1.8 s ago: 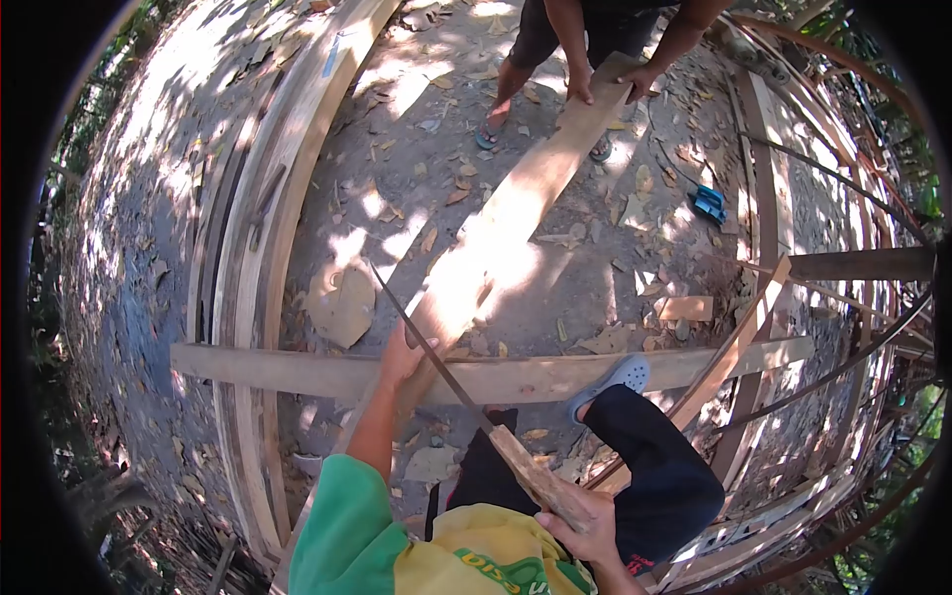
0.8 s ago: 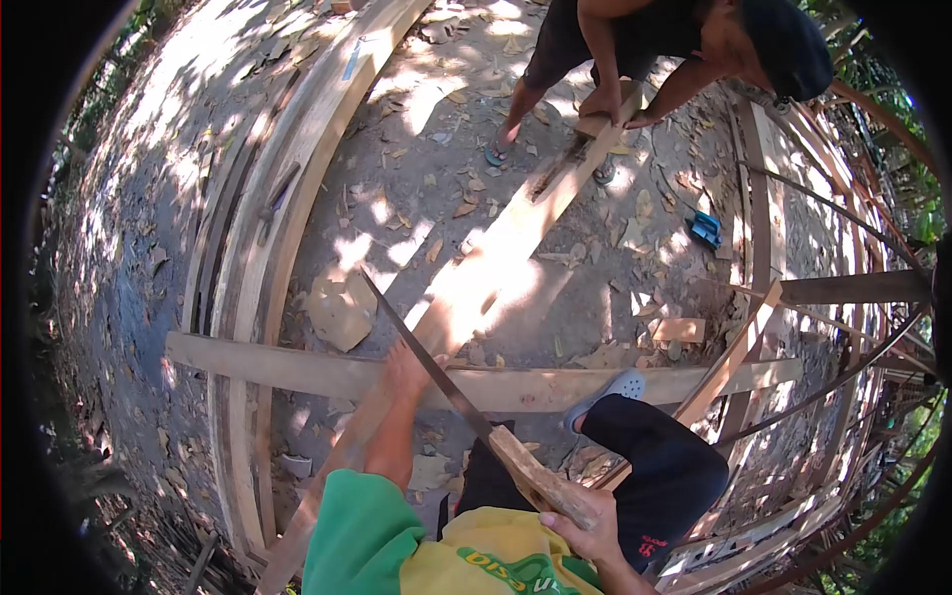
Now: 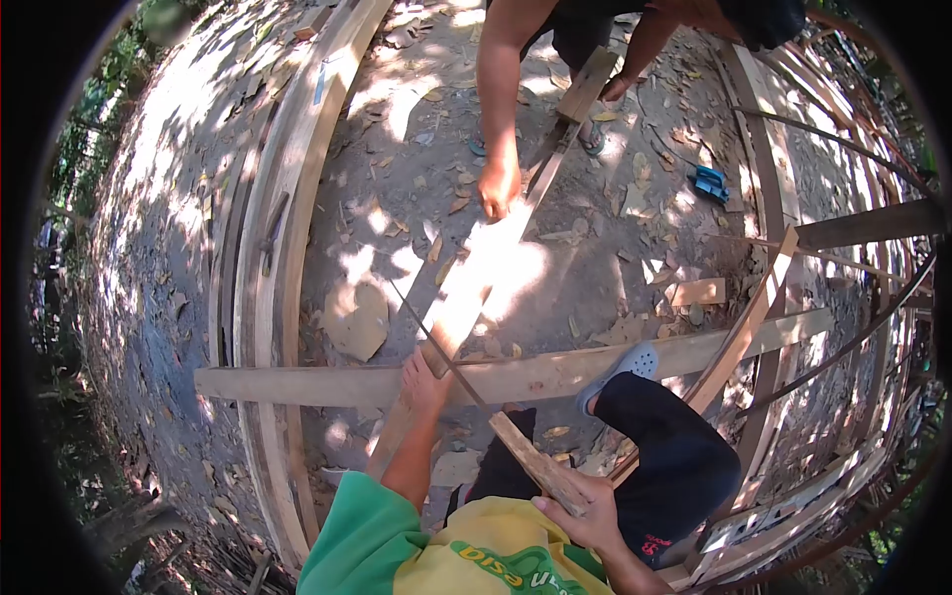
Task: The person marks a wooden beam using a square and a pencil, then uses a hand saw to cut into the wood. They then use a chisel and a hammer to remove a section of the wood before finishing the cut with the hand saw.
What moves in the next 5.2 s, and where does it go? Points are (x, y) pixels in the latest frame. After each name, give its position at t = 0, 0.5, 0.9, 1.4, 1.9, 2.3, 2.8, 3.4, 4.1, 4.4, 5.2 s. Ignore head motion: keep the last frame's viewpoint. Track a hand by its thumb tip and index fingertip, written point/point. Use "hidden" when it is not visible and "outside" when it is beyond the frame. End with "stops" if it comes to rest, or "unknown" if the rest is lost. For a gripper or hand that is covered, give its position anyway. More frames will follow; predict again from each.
hand saw with wooden handle: (485, 411) (488, 399) (478, 399) (472, 392) (468, 417) (452, 444) (552, 318) (692, 106) (611, 27) (594, 2) (584, 41)
long wooden beam with dark notch: (458, 309) (441, 315) (441, 329) (449, 335) (449, 339) (454, 334) (447, 317) (447, 317) (447, 317) (447, 317) (538, 244)
left hand: (451, 374)/(416, 350) (433, 437)/(406, 401) (435, 434)/(404, 401) (440, 431)/(404, 401) (436, 421)/(407, 402) (438, 419)/(414, 405) (467, 442)/(465, 447) (573, 364)/(566, 382) (571, 126)/(557, 155) (574, 114)/(583, 147) (619, 73)/(615, 110)
right hand: (534, 502)/(544, 464) (517, 490)/(526, 438) (512, 488)/(519, 436) (511, 461)/(517, 418) (521, 477)/(524, 442) (513, 501)/(513, 473) (635, 313)/(618, 302) (755, 106)/(744, 106) (657, 2)/(651, 11) outside outside/(586, 7)

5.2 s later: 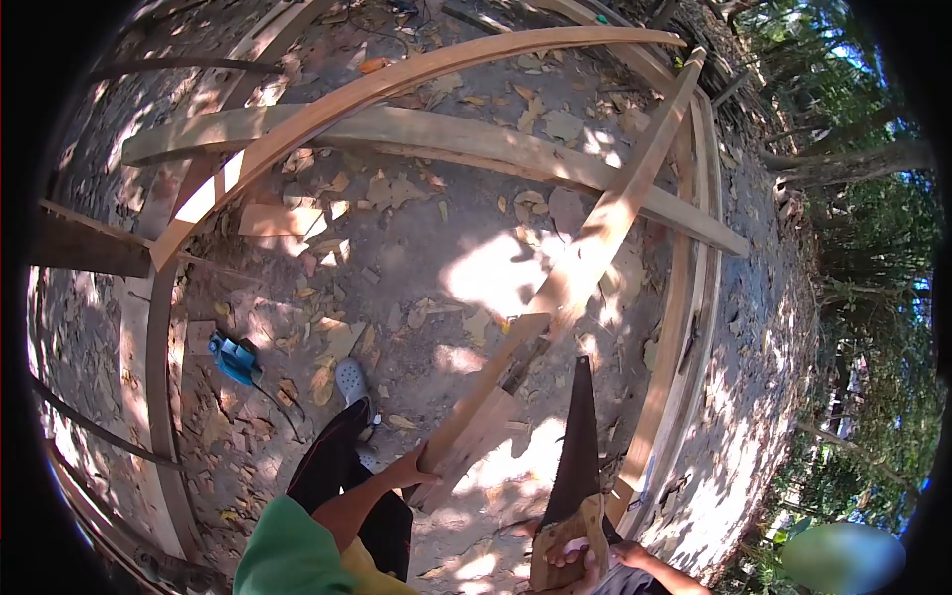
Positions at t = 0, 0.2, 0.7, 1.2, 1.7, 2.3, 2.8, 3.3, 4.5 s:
hand saw with wooden handle: (576, 479) (577, 462) (620, 359) (590, 288) (559, 285) (545, 285) (544, 284) (535, 280) (532, 271)
long wooden beam with dark notch: (585, 260) (552, 245) (552, 241) (561, 239) (579, 249) (582, 254) (579, 251) (572, 261) (580, 259)
left hand: (441, 482)/(425, 436) (397, 451)/(385, 410) (380, 438)/(365, 409) (492, 299)/(473, 276) (535, 248)/(532, 230) (532, 252)/(534, 237) stops
right hand: (575, 544)/(572, 534) (584, 544)/(585, 532) (629, 439)/(650, 413) (615, 372)/(628, 330) (577, 369)/(588, 324) (555, 377)/(566, 326) (551, 379)/(566, 323) (534, 369)/(553, 318) (540, 347)/(547, 298)

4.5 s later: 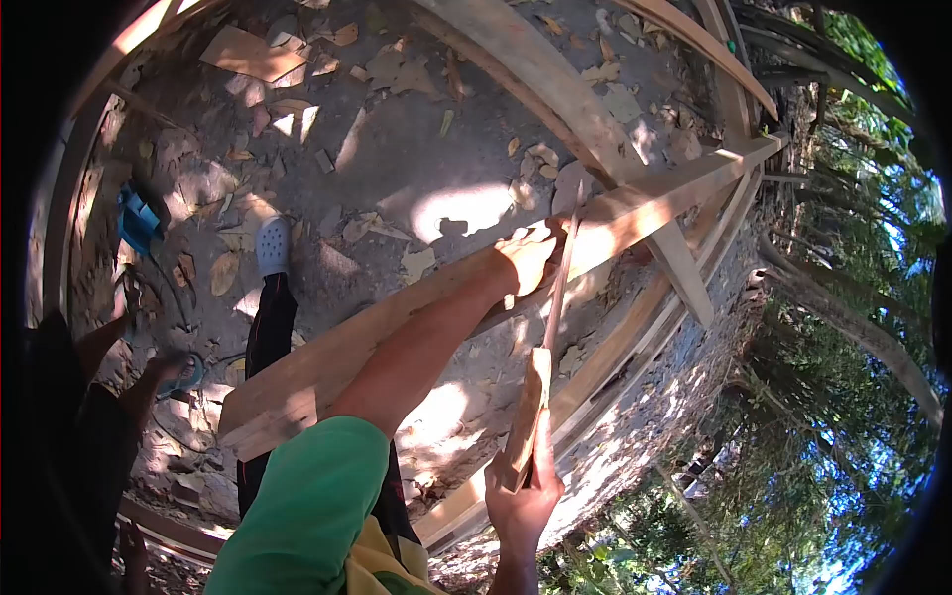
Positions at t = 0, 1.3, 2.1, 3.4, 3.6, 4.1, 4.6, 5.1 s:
hand saw with wooden handle: (547, 342) (567, 281) (566, 328) (581, 406) (587, 404) (591, 400) (587, 372) (590, 340)
long wooden beam with dark notch: (562, 250) (560, 243) (544, 279) stops
left hand: (549, 267)/(549, 248) (529, 278)/(534, 248) (484, 438)/(462, 340) (564, 514)/(547, 445) (586, 494)/(567, 428) (585, 488)/(578, 437) (580, 446)/(579, 398) (581, 420)/(581, 376)
right hand: (509, 448)/(552, 401) (518, 384)/(565, 338) (510, 425)/(563, 378) (524, 481)/(568, 435) (535, 474)/(580, 435) (542, 477)/(583, 439) (543, 444)/(576, 405) (547, 413)/(575, 377)

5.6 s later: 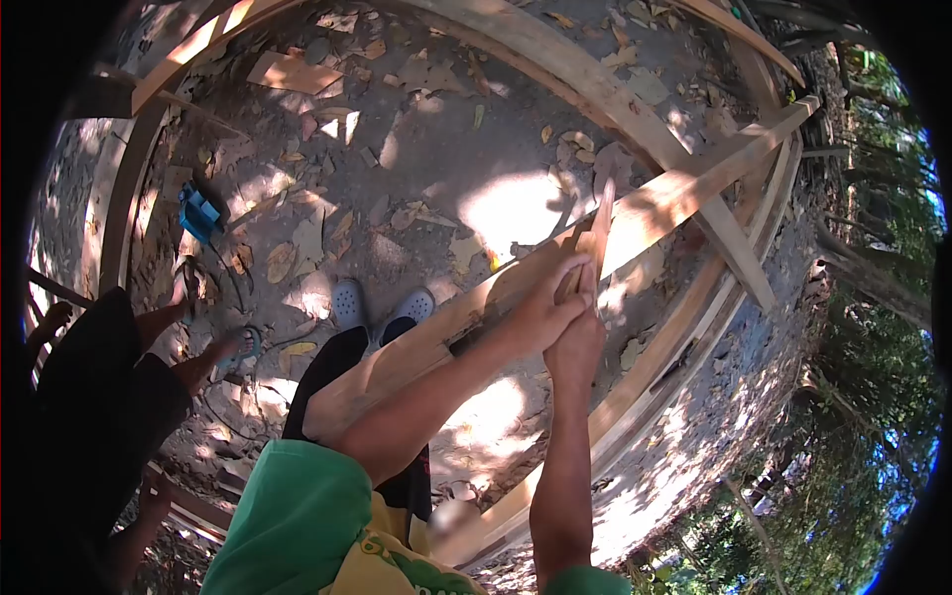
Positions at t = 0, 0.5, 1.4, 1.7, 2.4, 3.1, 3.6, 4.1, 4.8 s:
hand saw with wooden handle: (597, 241) (597, 227) (597, 238) (591, 309) (598, 246) (582, 344) (583, 323) (599, 234) (584, 321)
left hand: (579, 321)/(581, 279) (588, 294)/(585, 253) (587, 312)/(584, 272) (578, 393)/(576, 337) (588, 321)/(583, 277) (561, 441)/(561, 386) (562, 416)/(564, 361) (443, 395)/(429, 332) (422, 405)/(417, 349)
right hand: (552, 320)/(584, 287) (558, 298)/(586, 264) (555, 328)/(579, 292) (547, 392)/(579, 351) (555, 330)/(578, 297) (539, 434)/(571, 392) (527, 412)/(568, 372) (552, 301)/(590, 260) (533, 396)/(571, 356)

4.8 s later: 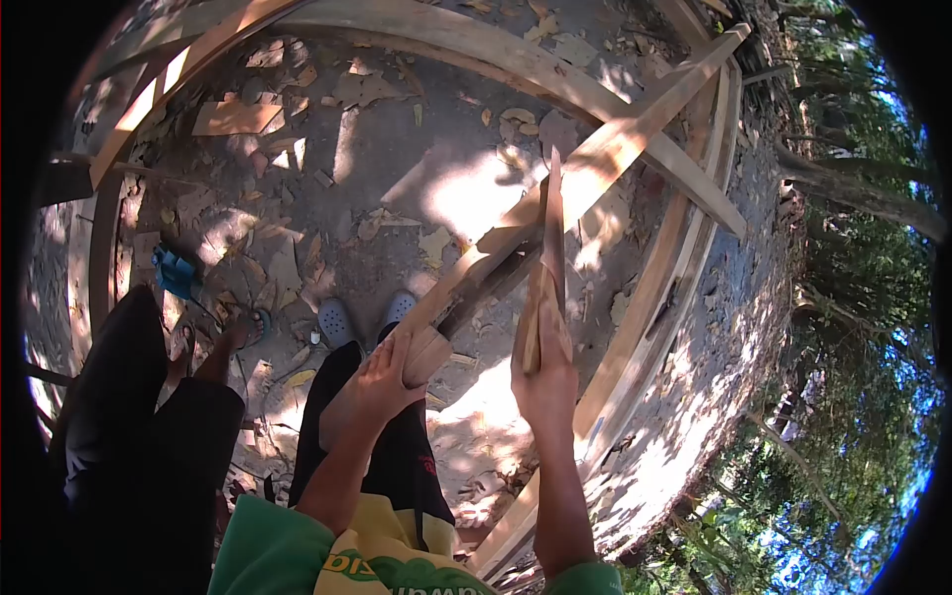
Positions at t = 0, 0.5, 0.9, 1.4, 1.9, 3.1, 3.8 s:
hand saw with wooden handle: (549, 265) (546, 259) (545, 209) (548, 236) (552, 265) (542, 199) (552, 258)
right hand: (520, 347)/(545, 299) (514, 347)/(546, 294) (520, 294)/(546, 246) (527, 326)/(549, 275) (529, 353)/(553, 301) (522, 265)/(546, 221) (528, 348)/(554, 298)

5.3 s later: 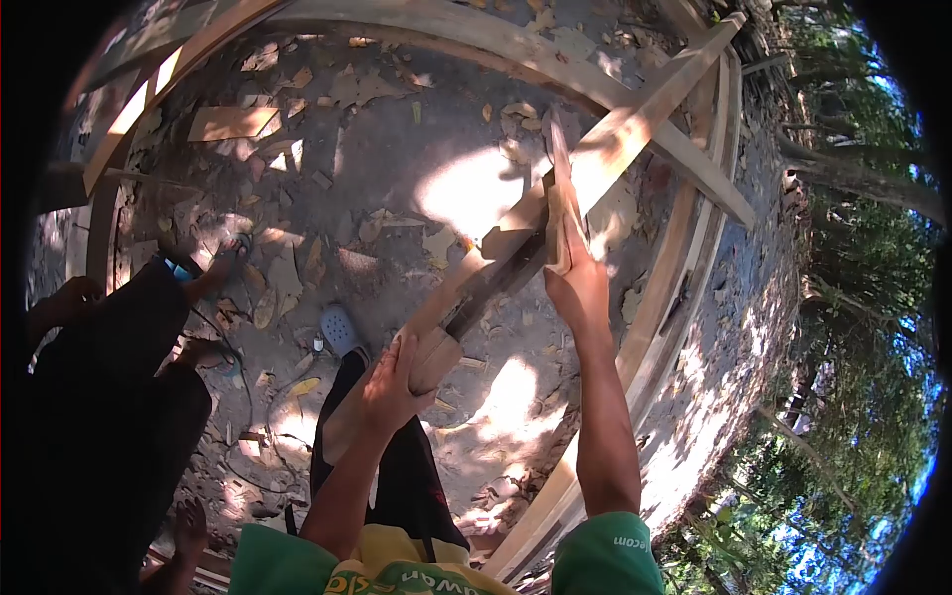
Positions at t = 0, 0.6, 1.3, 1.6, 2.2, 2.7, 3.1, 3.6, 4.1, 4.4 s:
hand saw with wooden handle: (564, 201) (573, 263) (582, 273) (589, 296) (594, 326) (593, 311) (581, 272) (578, 293) (576, 267) (562, 195)
right hand: (547, 281)/(569, 228) (562, 361)/(584, 303) (575, 363)/(591, 307) (582, 408)/(601, 352) (586, 422)/(605, 371) (584, 396)/(602, 343) (571, 363)/(591, 306) (563, 380)/(587, 326) (555, 356)/(584, 300) (547, 265)/(569, 216)

